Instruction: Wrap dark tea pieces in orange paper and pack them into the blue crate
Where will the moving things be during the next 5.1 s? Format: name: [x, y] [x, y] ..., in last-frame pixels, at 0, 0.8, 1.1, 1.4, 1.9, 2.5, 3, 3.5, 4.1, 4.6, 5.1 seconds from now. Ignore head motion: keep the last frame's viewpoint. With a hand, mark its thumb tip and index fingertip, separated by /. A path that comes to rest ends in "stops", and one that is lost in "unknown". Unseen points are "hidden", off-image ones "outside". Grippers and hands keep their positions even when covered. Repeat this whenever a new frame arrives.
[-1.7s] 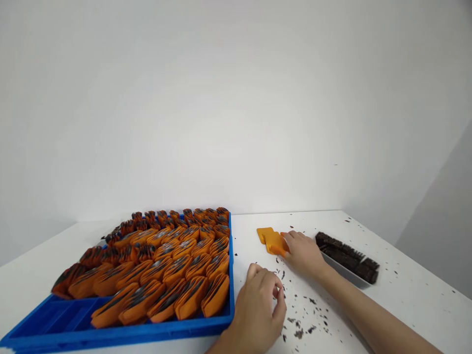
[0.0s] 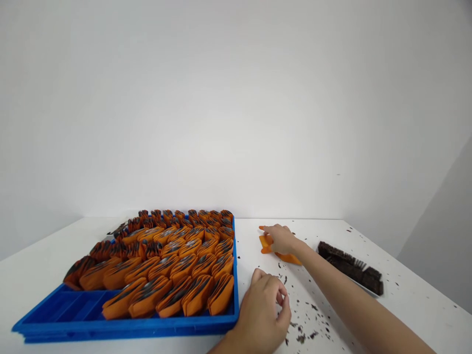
orange paper wrapper: [265, 242] [260, 241] [278, 270] [289, 280] [295, 282] [283, 285] [279, 283] [278, 286] [280, 289] [277, 285] [277, 275]
dark tea piece: hidden hidden hidden hidden hidden hidden [320, 234] [293, 281] [288, 289] [282, 277] [284, 275]
left hand: [280, 304]/[286, 299] [280, 299]/[273, 280] [275, 282]/[264, 264] [275, 276]/[283, 280] [285, 289]/[299, 278] [289, 288]/[286, 297] [292, 282]/[274, 279] [298, 291]/[282, 273] [293, 298]/[288, 275] [290, 289]/[283, 277] [284, 280]/[280, 271]
right hand: [268, 249]/[259, 228] [254, 245]/[250, 232] [275, 274]/[276, 256] [296, 291]/[286, 257] [285, 287]/[299, 288] [330, 247]/[329, 240] [332, 231]/[334, 238] [305, 263]/[312, 277] [299, 272]/[306, 285] [292, 302]/[287, 287] [294, 268]/[299, 277]

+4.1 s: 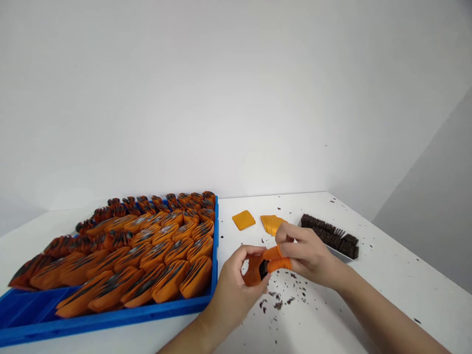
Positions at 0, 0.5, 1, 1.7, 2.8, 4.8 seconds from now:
orange paper wrapper: [255, 269] [252, 267] [253, 256] [255, 259] [259, 268] [66, 297]
dark tea piece: [263, 268] [258, 258] [260, 255] hidden hidden hidden
left hand: [269, 276]/[265, 254] [266, 268]/[259, 257] [260, 260]/[258, 251] [259, 262]/[259, 265] [262, 275]/[258, 273] [281, 286]/[279, 261]
right hand: [275, 252]/[282, 263] [265, 283]/[261, 269] [270, 248]/[274, 256] [264, 253]/[267, 255] [257, 262]/[258, 261] [63, 296]/[60, 294]

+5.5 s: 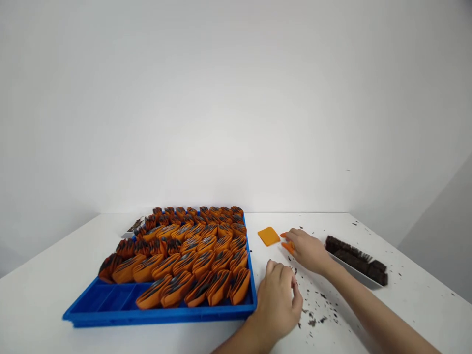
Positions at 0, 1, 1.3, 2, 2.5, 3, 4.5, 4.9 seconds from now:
orange paper wrapper: hidden [297, 250] [288, 265] [303, 269] [296, 264] [299, 278] [297, 275] [297, 274]
left hand: [290, 291]/[296, 288] [293, 289]/[299, 285] [289, 273]/[280, 251] [299, 271]/[309, 267] [296, 269]/[297, 276] [290, 274]/[295, 286] [287, 275]/[295, 284] [288, 275]/[296, 282]
right hand: [287, 242]/[284, 238] [307, 249]/[304, 244] [294, 269]/[293, 258] [291, 280]/[298, 275] [315, 243]/[308, 235] [342, 250]/[351, 249] [338, 249]/[338, 240] [337, 249]/[335, 242]

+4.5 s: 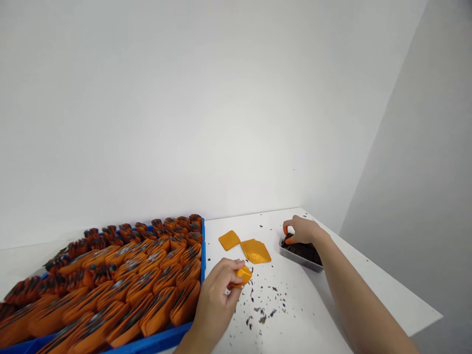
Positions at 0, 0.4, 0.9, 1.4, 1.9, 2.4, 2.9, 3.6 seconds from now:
dark tea piece: hidden hidden [284, 239] [292, 235] [290, 226] [246, 269] [240, 270] [234, 274]
left hand: [233, 278]/[238, 285] [235, 278]/[240, 284] [239, 272]/[233, 276] [242, 282]/[236, 286] [255, 288]/[236, 275] [258, 292]/[234, 273] [257, 293]/[237, 275] [245, 281]/[238, 272]
right hand: [287, 242]/[288, 234] [287, 242]/[286, 235] [288, 237]/[286, 231] [293, 232]/[300, 232] [288, 219]/[291, 222] [252, 258]/[254, 258] [249, 272]/[261, 264] [240, 286]/[239, 272]

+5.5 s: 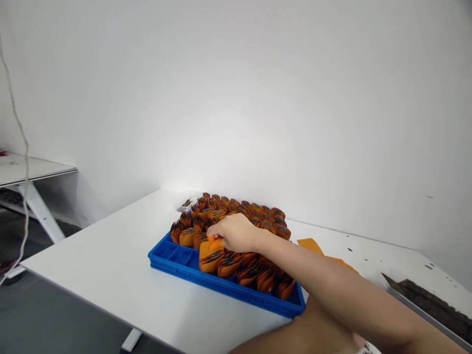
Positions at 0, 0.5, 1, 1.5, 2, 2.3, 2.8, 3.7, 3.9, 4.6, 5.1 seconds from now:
orange paper wrapper: [310, 246] [310, 246] [310, 246] [310, 246] [310, 246] [308, 245] [344, 278] [343, 288] [343, 293] [340, 292] [346, 296]
dark tea piece: [390, 281] [390, 281] [390, 281] [390, 281] [390, 281] [390, 281] [390, 281] [393, 278] [394, 276] [364, 282] [360, 287]
right hand: [221, 239]/[215, 241] [219, 249]/[208, 255] [242, 225]/[244, 228] [352, 256]/[338, 256] [319, 259]/[315, 243] [323, 251]/[322, 254] [369, 282]/[366, 287] [392, 282]/[394, 276] [398, 278]/[399, 280] [395, 273]/[392, 284] [400, 276]/[395, 287]

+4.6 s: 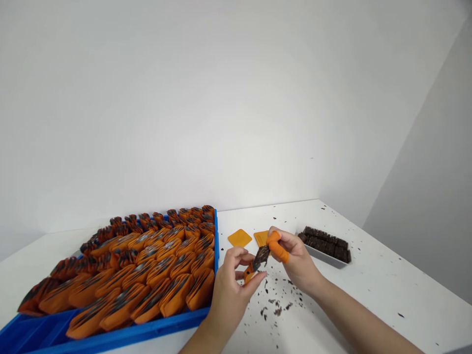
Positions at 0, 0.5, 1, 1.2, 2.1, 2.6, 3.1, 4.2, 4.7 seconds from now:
orange paper wrapper: [251, 274] [254, 276] [257, 276] [258, 278] [255, 278] [257, 271] [252, 270] [258, 267] [109, 271]
dark tea piece: [261, 257] [257, 264] [256, 267] [259, 268] [253, 280] [256, 268] [257, 264] hidden hidden
left hand: [262, 270]/[247, 253] [270, 281]/[247, 250] [270, 283]/[248, 251] [268, 280]/[250, 253] [257, 280]/[251, 255] [257, 272]/[257, 267] [254, 274]/[254, 268] [259, 277]/[252, 269] unknown
right hand: [268, 243]/[273, 251] [270, 244]/[272, 254] [266, 250]/[267, 255] [269, 253]/[269, 257] [259, 285]/[258, 278] [262, 267]/[265, 266] [259, 271]/[262, 262] [256, 263]/[258, 268] [113, 261]/[127, 262]

